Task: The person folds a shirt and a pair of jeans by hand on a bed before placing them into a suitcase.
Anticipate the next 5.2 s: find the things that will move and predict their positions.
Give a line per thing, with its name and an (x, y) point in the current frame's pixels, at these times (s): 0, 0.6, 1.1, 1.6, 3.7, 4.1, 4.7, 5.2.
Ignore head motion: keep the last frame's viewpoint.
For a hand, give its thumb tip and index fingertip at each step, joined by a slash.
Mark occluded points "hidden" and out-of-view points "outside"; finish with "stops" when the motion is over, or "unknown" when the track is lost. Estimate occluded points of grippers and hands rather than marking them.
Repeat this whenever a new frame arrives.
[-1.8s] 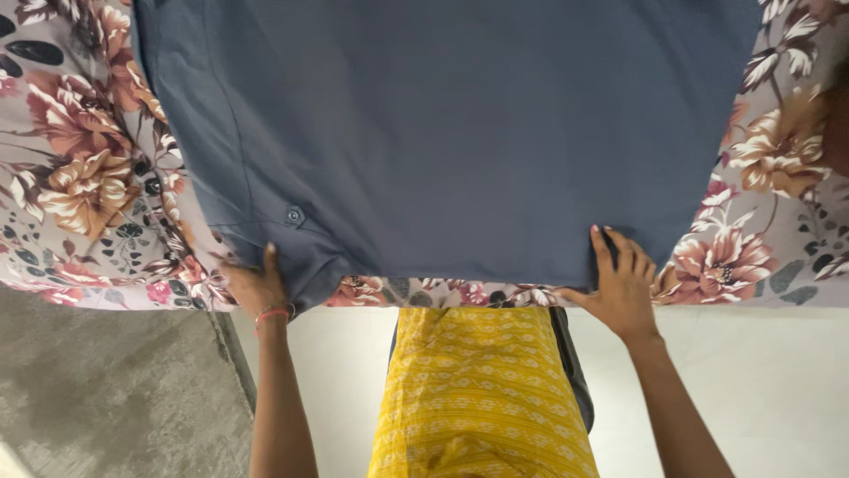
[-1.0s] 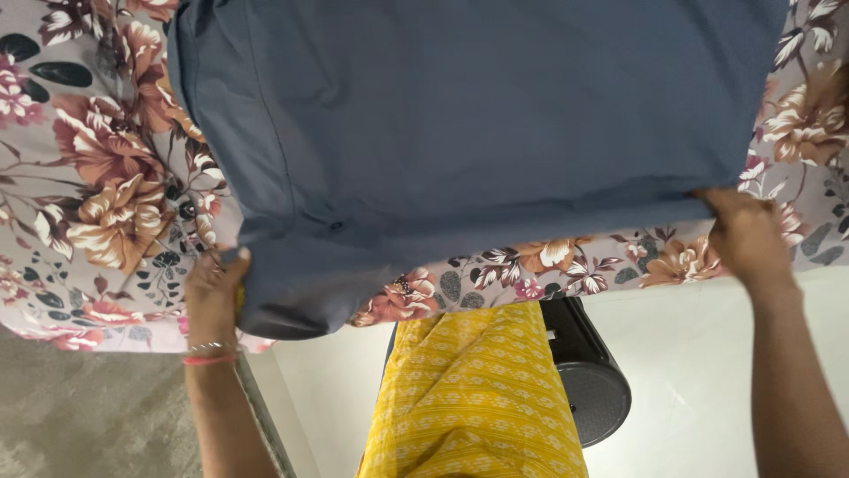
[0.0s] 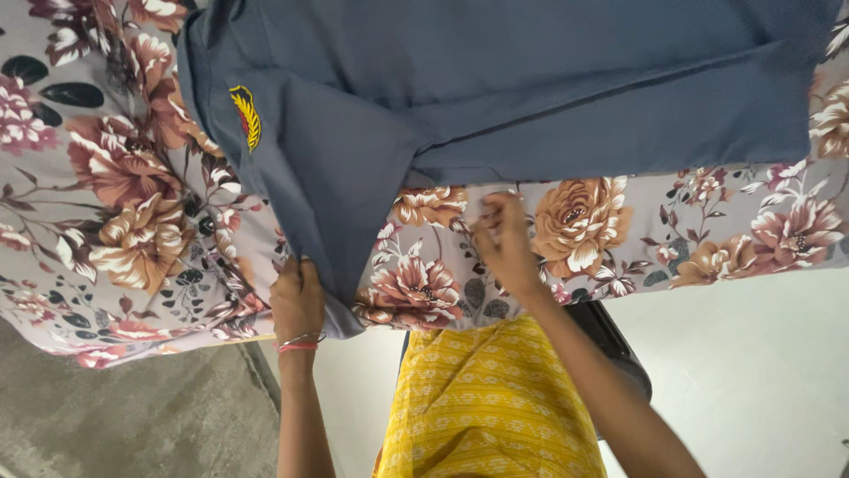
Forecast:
blue-grey long-sleeved shirt: (491, 73) (483, 86) (485, 70) (466, 70) (469, 113) (467, 111) (484, 98) (499, 106)
left hand: (310, 257)/(307, 264) (334, 201)/(342, 187) (249, 166)/(237, 162) (254, 196)/(272, 206) (318, 230)/(360, 222) (306, 235)/(347, 214) (273, 230)/(317, 203) (299, 230)/(310, 221)
right hand: (470, 230)/(479, 208) (541, 216)/(546, 202) (727, 25)/outside (714, 110)/(744, 107) unknown

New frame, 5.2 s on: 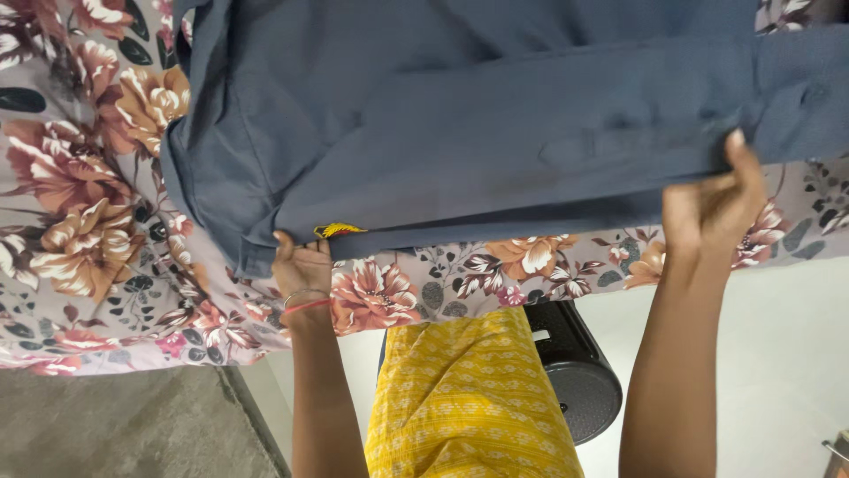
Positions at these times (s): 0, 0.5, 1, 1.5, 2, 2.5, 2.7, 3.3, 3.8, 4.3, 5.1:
blue-grey long-sleeved shirt: (478, 113) (482, 113) (483, 110) (467, 107) (480, 111) (480, 107) (485, 97) (495, 101) (507, 92) (498, 92) (481, 121)
left hand: (275, 229)/(286, 219) (271, 241)/(277, 235) (257, 233)/(255, 231) (262, 242)/(244, 236) (275, 256)/(257, 241) (404, 240)/(369, 181) (380, 252)/(363, 189) (346, 291)/(360, 249) (536, 230)/(513, 189) (607, 209)/(597, 166) (547, 193)/(531, 171)
right hand: (721, 147)/(728, 112) (675, 191)/(697, 190) (546, 155)/(559, 137) (424, 93)/(441, 64) (435, 232)/(451, 180) (474, 241)/(490, 184) (580, 247)/(588, 186) (710, 218)/(681, 176) (699, 85)/(738, 31) outside outside

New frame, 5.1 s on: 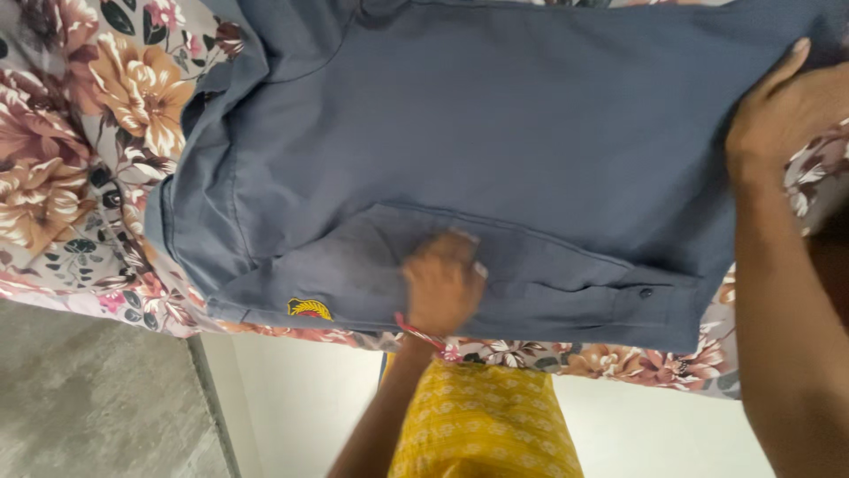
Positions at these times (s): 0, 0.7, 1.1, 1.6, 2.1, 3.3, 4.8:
blue-grey long-sleeved shirt: (451, 166) (414, 193) (429, 206) (410, 214) (428, 220) (436, 220) (330, 216)
left hand: (477, 272)/(471, 245) (188, 108)/(143, 69) (270, 112)/(270, 84) (283, 86)/(276, 64) (301, 204)/(300, 207) (521, 242)/(520, 201) (199, 224)/(190, 207)
right hand: (789, 62)/(842, 49) (676, 112)/(721, 70) (708, 135)/(723, 97) (702, 140)/(700, 124) (675, 213)/(675, 197) (711, 147)/(786, 133) (289, 218)/(299, 210)

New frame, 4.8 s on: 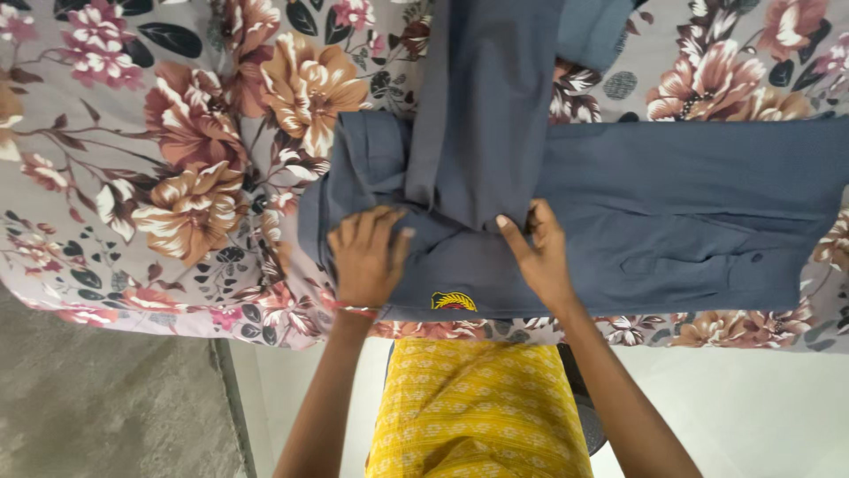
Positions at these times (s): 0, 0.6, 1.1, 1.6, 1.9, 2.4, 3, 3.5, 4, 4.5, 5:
blue-grey long-sleeved shirt: (564, 212) (561, 216) (556, 221) (558, 227) (562, 231) (575, 237) (588, 228) (595, 216) (595, 212) (582, 217) (616, 214)
left hand: (404, 229)/(395, 212) (365, 234)/(366, 227) (385, 234)/(362, 218) (397, 233)/(369, 219) (378, 263)/(389, 248) (352, 239)/(366, 234) (390, 160)/(389, 151) (390, 156)/(384, 155) (418, 179)/(397, 153) (530, 280)/(527, 251) (513, 273)/(525, 257)
right hand: (501, 217)/(508, 209) (519, 224)/(528, 218) (542, 99)/(555, 88) unknown

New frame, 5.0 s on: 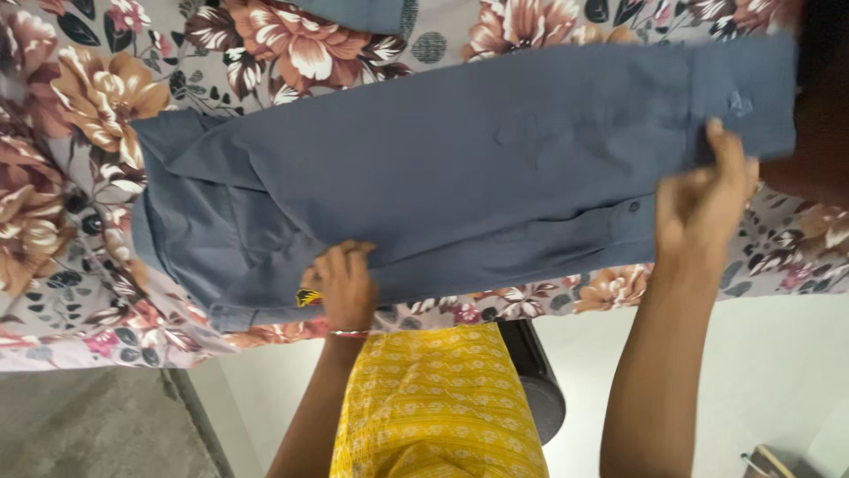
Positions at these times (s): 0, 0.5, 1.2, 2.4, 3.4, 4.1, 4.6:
blue-grey long-sleeved shirt: (431, 193) (446, 191) (425, 206) (385, 213) (415, 201) (438, 193) (450, 202)
left hand: (361, 266)/(369, 249) (366, 277)/(366, 252) (204, 196)/(196, 206) (119, 170)/(105, 174) (135, 155)/(120, 156) (439, 195)/(393, 158) (606, 226)/(587, 178)
right hand: (702, 138)/(712, 144) (680, 176)/(715, 145) (477, 215)/(490, 187) (402, 196)/(422, 151) (682, 85)/(711, 63) (664, 103)/(712, 65) (650, 170)/(714, 153)

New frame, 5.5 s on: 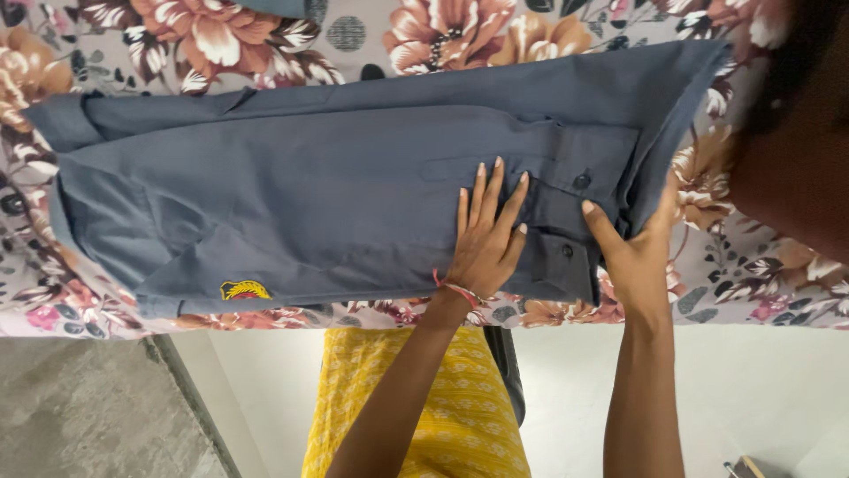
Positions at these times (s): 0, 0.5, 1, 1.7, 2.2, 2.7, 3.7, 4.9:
blue-grey long-sleeved shirt: (371, 199) (270, 203) (266, 190) (259, 189) (232, 186) (230, 186) (258, 192) (302, 185)
left hand: (521, 228)/(521, 176) (329, 232)/(379, 188) (302, 199)/(339, 175) (268, 181)/(303, 170) (267, 221)/(250, 195) (249, 213)/(242, 216) (336, 219)/(293, 166) (276, 176)/(344, 155)
right hand: (585, 208)/(643, 159) (415, 237)/(407, 178) (304, 238)/(306, 166) (272, 208)/(277, 179) (269, 204)/(247, 183) (266, 195)/(262, 183) (404, 204)/(429, 177) (255, 255)/(313, 195)

